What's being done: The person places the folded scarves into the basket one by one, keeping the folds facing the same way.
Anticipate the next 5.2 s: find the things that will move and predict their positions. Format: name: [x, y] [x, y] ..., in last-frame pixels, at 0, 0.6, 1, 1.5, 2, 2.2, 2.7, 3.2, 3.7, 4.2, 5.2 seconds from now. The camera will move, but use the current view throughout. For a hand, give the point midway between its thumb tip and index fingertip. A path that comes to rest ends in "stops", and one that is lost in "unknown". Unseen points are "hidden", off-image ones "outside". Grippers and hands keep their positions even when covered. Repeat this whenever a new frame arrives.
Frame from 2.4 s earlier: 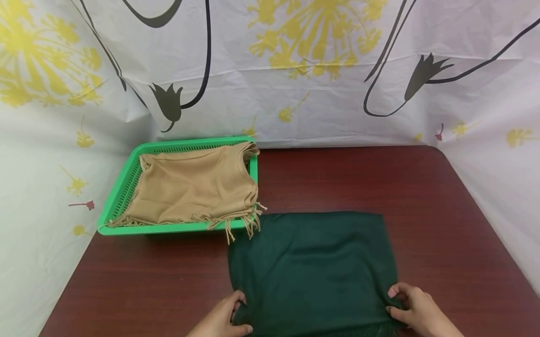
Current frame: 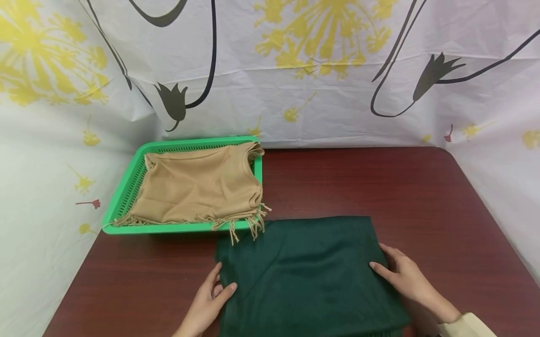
folded dark green scarf: [305, 277] [306, 277] [307, 277] [307, 277] [308, 278] [308, 279] [305, 283] [302, 281] [295, 274] [281, 266] [233, 223]
left hand: [232, 271] [234, 272] [244, 266] [243, 263] [241, 264] [243, 266] [235, 272] [226, 277] [208, 279] [190, 264] [142, 210]
right hand: [379, 253] [377, 258] [376, 259] [370, 258] [372, 255] [373, 259] [376, 263] [386, 267] [389, 260] [377, 242] [330, 203]

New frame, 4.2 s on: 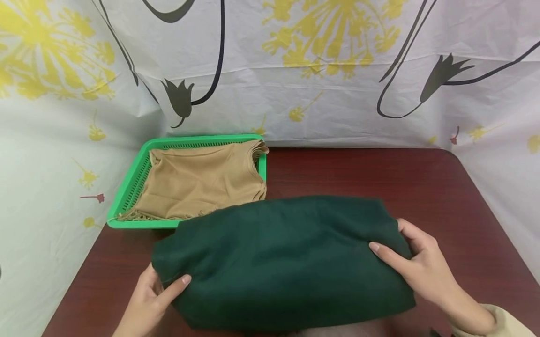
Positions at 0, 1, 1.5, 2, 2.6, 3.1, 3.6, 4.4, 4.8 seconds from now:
folded dark green scarf: [284, 264] [237, 220] [214, 202] [191, 188] [183, 174] [184, 170] [186, 167] [190, 170] [195, 172]
left hand: [193, 259] [147, 205] [126, 185] [105, 167] [101, 146] [110, 140] [116, 134] [129, 136] [137, 141]
right hand: [381, 243] [335, 202] [308, 186] [288, 171] [272, 160] [268, 154] [262, 149] stops

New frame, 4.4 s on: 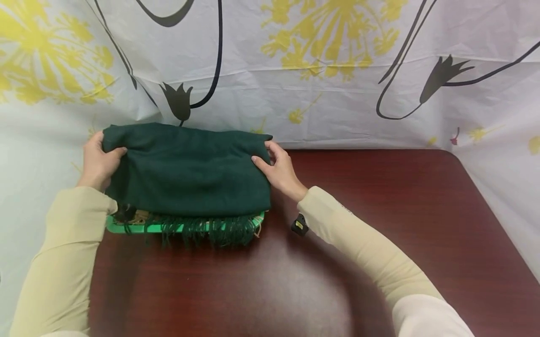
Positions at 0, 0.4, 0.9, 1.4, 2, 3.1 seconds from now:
folded dark green scarf: [190, 172] [194, 175] [198, 177] [201, 178] stops
left hand: [129, 139] [137, 144] [141, 148] [147, 155] [151, 158] [157, 163]
right hand: [260, 152] [261, 154] [263, 155] [262, 158] [261, 160] [261, 165]

